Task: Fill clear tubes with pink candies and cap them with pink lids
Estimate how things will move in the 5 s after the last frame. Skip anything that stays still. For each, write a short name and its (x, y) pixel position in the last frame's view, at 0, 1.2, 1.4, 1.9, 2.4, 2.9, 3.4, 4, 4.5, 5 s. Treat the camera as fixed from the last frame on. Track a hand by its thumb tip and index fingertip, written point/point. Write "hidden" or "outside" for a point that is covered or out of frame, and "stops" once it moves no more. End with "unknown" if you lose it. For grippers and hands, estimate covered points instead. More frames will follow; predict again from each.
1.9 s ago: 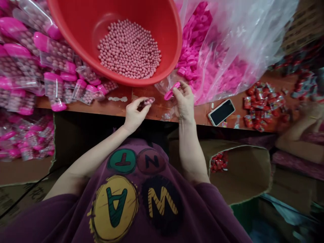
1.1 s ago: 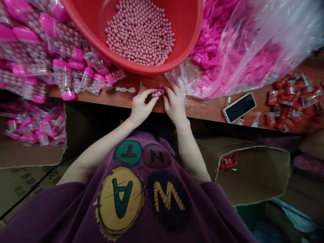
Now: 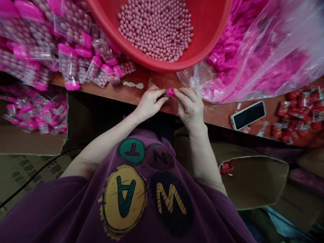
clear candy tube: (165, 94) (171, 100) (171, 102) (172, 104) (173, 104) hidden hidden hidden hidden hidden
pink plastic lid: (171, 92) (177, 98) (179, 102) (178, 104) (180, 102) hidden hidden hidden hidden hidden
clear candy tube: hidden hidden hidden hidden hidden hidden (53, 61) (141, 88) (174, 97) (173, 97)
left hand: (167, 98)/(171, 96) (174, 104)/(175, 102) (175, 105)/(176, 103) (176, 106)/(175, 104) (177, 103)/(175, 103) unknown
right hand: (176, 97)/(169, 90) (181, 92)/(178, 89) (185, 81)/(175, 87) (181, 78)/(167, 81) unknown

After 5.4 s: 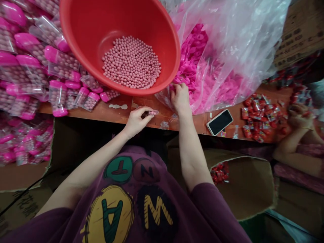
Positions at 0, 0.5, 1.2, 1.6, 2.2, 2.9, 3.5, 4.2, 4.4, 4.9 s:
pink plastic lid: hidden (161, 109) (154, 109) (154, 110) (155, 109) (154, 110) (157, 111) (154, 110) (154, 112) (159, 116)
left hand: (154, 114)/(155, 112) (154, 113)/(155, 109) (153, 113)/(157, 111) (153, 113)/(157, 112) (154, 113)/(157, 112) (155, 113)/(157, 112) (155, 114)/(158, 105) (155, 115)/(156, 111) (156, 116)/(155, 113) (159, 121)/(159, 116)
right hand: (171, 87)/(170, 84) (165, 111)/(161, 105) (157, 111)/(151, 106) (160, 113)/(152, 104) (160, 114)/(153, 106) (158, 113)/(153, 107) (159, 112)/(155, 108) (156, 111)/(153, 108) (157, 115)/(153, 110) (164, 122)/(160, 112)

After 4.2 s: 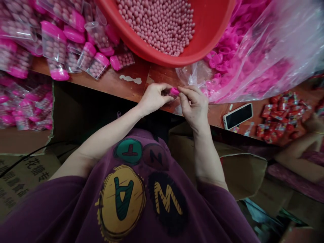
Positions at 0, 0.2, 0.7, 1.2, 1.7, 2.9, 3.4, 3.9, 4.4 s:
clear candy tube: (169, 93) (168, 96) (174, 101) (181, 113) (176, 122) (177, 119) (178, 116) (176, 115) (173, 115)
pink plastic lid: (174, 92) (173, 94) (181, 100) (189, 108) (185, 122) (185, 112) (187, 111) (184, 113) (178, 110)
left hand: (173, 98)/(176, 93) (174, 99)/(174, 95) (180, 105)/(181, 100) (192, 112)/(190, 110) (188, 123)/(186, 123) (186, 106)/(183, 118) (182, 107)/(183, 109) (183, 114)/(183, 111) (178, 108)/(179, 109)
right hand: (179, 92)/(174, 88) (178, 97)/(173, 91) (186, 108)/(185, 95) (238, 102)/(211, 92) (198, 93)/(169, 95) (166, 121)/(180, 102) (185, 116)/(184, 104) (184, 117)/(179, 105) (164, 119)/(178, 97)

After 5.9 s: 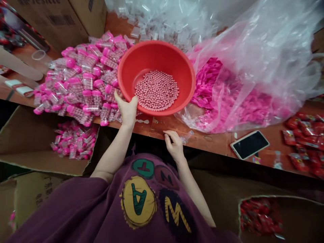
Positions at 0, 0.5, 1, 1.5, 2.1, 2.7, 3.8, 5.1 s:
clear candy tube: hidden hidden hidden hidden hidden hidden (166, 55) (165, 83)
red basin of pink candies: (156, 78) (160, 82) (161, 97) (168, 96) (168, 96) (168, 96) (168, 96) (163, 71)
left hand: (136, 98)/(127, 88) (137, 102)/(130, 90) (139, 98)/(126, 87) (124, 73)/(119, 73) (143, 28)/(140, 27) (160, 30)/(160, 35) (159, 31)/(160, 28) (135, 63)/(134, 68)
right hand: (166, 135)/(162, 133) (174, 133)/(170, 131) (180, 79)/(176, 77) (176, 47)/(172, 50) (150, 38)/(147, 36) (169, 58)/(165, 56) (168, 55)/(164, 55) (164, 83)/(161, 86)

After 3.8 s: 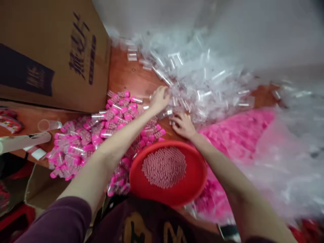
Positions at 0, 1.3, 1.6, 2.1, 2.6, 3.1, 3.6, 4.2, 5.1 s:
clear candy tube: (172, 122) (166, 157) (153, 167) (159, 190) (159, 203) (159, 212) (167, 214) (157, 200) (153, 206)
pink plastic lid: hidden hidden hidden hidden hidden hidden (195, 194) (168, 198) (154, 216)
red basin of pink candies: (168, 173) (163, 162) (164, 165) (162, 169) stops
left hand: (167, 98)/(170, 90) (133, 168)/(133, 162) (132, 167)/(131, 159) (154, 195)/(162, 185) (155, 202)/(163, 202) (162, 206)/(163, 210) (174, 213)/(173, 209) (170, 216)/(163, 200) (159, 210)/(158, 209)
right hand: (174, 124)/(171, 119) (165, 159)/(162, 155) (148, 169)/(149, 160) (166, 197)/(163, 184) (164, 206)/(164, 198) (199, 200)/(196, 192) (193, 194)/(193, 192) (168, 208)/(169, 196) (159, 225)/(156, 212)

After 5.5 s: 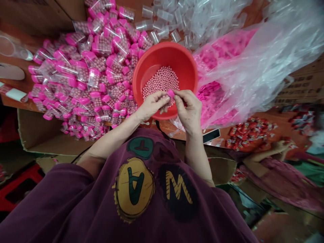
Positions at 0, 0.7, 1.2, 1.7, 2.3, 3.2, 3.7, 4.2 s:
clear candy tube: (168, 100) (164, 102) (163, 105) hidden hidden hidden hidden hidden
pink plastic lid: (171, 94) (170, 97) (166, 98) hidden hidden hidden hidden hidden
left hand: (174, 96)/(171, 98) (172, 98)/(168, 100) (169, 98)/(166, 104) (117, 73)/(113, 57) (175, 108)/(177, 109) (157, 57)/(158, 55) (167, 45)/(165, 18) (188, 22)/(193, 5)
right hand: (175, 96)/(170, 93) (176, 96)/(177, 86) (157, 108)/(164, 93) (172, 107)/(170, 100) (195, 106)/(196, 104) (187, 117)/(185, 115) (189, 37)/(192, 38) (187, 16)/(185, 18)

